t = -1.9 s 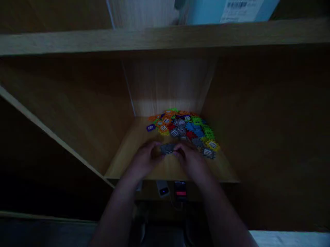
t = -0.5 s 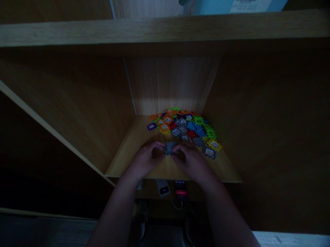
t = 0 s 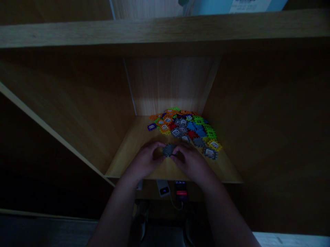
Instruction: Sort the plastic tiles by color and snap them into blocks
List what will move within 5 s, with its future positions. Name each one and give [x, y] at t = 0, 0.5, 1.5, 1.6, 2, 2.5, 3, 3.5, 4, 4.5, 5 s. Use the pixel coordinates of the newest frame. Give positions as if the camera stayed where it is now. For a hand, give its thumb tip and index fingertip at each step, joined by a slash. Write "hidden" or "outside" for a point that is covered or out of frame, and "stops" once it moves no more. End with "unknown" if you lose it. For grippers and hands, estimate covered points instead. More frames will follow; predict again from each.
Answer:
plain gray tile: [199, 141] [199, 141] [199, 141] [199, 141] [199, 141] [199, 141] [190, 144] [181, 146] [171, 149] stops
left hand: [163, 156]/[167, 147] [165, 157]/[165, 150] [161, 156]/[167, 150] [161, 156]/[167, 150] [160, 156]/[166, 150] [161, 157]/[166, 152] [162, 156]/[165, 156] [162, 155]/[167, 153] [166, 157]/[169, 155] stops
right hand: [174, 156]/[173, 155] [173, 155]/[173, 155] [173, 157]/[171, 155] [173, 157]/[170, 154] [174, 157]/[170, 154] [173, 157]/[170, 153] [188, 144]/[188, 142] [185, 150]/[181, 146] [179, 155]/[173, 148] [175, 157]/[172, 151] [172, 158]/[172, 149]

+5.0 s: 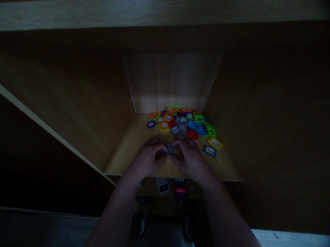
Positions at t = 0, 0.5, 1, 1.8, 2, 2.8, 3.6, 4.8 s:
plain gray tile: [170, 148] [170, 148] [171, 148] [182, 145] [182, 144] [168, 147] stops
left hand: [166, 155]/[168, 155] [166, 155]/[169, 154] [165, 155]/[168, 154] [164, 154]/[167, 152] [164, 154]/[167, 152] [164, 153]/[164, 144] stops
right hand: [171, 156]/[172, 147] [173, 154]/[171, 146] [172, 154]/[170, 147] [186, 152]/[186, 149] [187, 152]/[186, 149] [174, 152]/[172, 147] [172, 153]/[169, 145] [177, 153]/[172, 143]

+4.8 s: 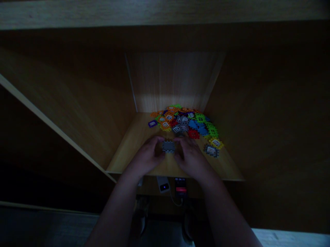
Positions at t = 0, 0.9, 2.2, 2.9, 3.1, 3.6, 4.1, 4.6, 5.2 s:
gray tile with window print: hidden [181, 138] [170, 142] [168, 144] stops
right hand: [178, 152]/[173, 142] [183, 145]/[183, 138] [175, 150]/[178, 151] [172, 152]/[177, 148] [172, 151]/[180, 149] [173, 149]/[177, 147] [174, 149]/[175, 144] stops

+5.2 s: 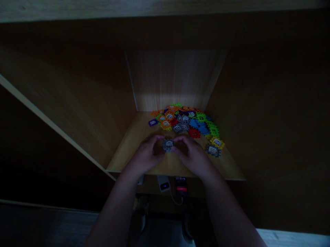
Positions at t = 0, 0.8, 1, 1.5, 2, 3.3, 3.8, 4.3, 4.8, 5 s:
gray tile with window print: [213, 150] [213, 150] [213, 150] [213, 150] [213, 150] [187, 144] [180, 144] [183, 143] [170, 140] [169, 142]
right hand: [173, 147]/[174, 143] [175, 150]/[173, 142] [175, 150]/[173, 142] [175, 150]/[172, 142] [175, 151]/[172, 142] [191, 150]/[184, 150] [186, 149]/[183, 147] [188, 147]/[186, 147] [176, 145]/[175, 141] [173, 148]/[173, 143]

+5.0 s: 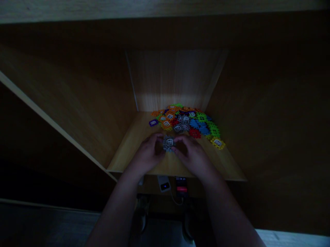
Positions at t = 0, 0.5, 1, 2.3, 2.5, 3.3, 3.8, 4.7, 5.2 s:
gray tile with window print: [178, 128] [178, 128] [178, 128] hidden hidden [184, 139] [181, 138] [169, 142] [170, 143]
right hand: [174, 148]/[173, 143] [175, 148]/[173, 142] [174, 149]/[173, 143] [181, 143]/[181, 135] [183, 142]/[185, 136] [186, 142]/[188, 140] [185, 142]/[185, 141] [175, 148]/[172, 141] [175, 146]/[174, 139]

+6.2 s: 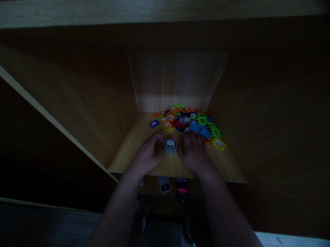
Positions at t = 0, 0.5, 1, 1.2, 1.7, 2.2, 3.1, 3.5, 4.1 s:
gray tile with window print: [186, 130] [186, 133] [187, 136] [171, 143] [164, 143] [168, 145] [171, 142] stops
left hand: [162, 149]/[165, 138] [161, 150]/[165, 138] [164, 143]/[163, 135] [168, 149]/[171, 137] [161, 145]/[164, 140] [162, 148]/[168, 145] [162, 145]/[166, 137] [165, 151]/[166, 138] [167, 150]/[167, 138]
right hand: [180, 145]/[182, 136] [181, 143]/[185, 131] [190, 142]/[194, 134] [179, 154]/[173, 150] [188, 142]/[186, 143] [173, 152]/[173, 141] [175, 147]/[176, 139] stops

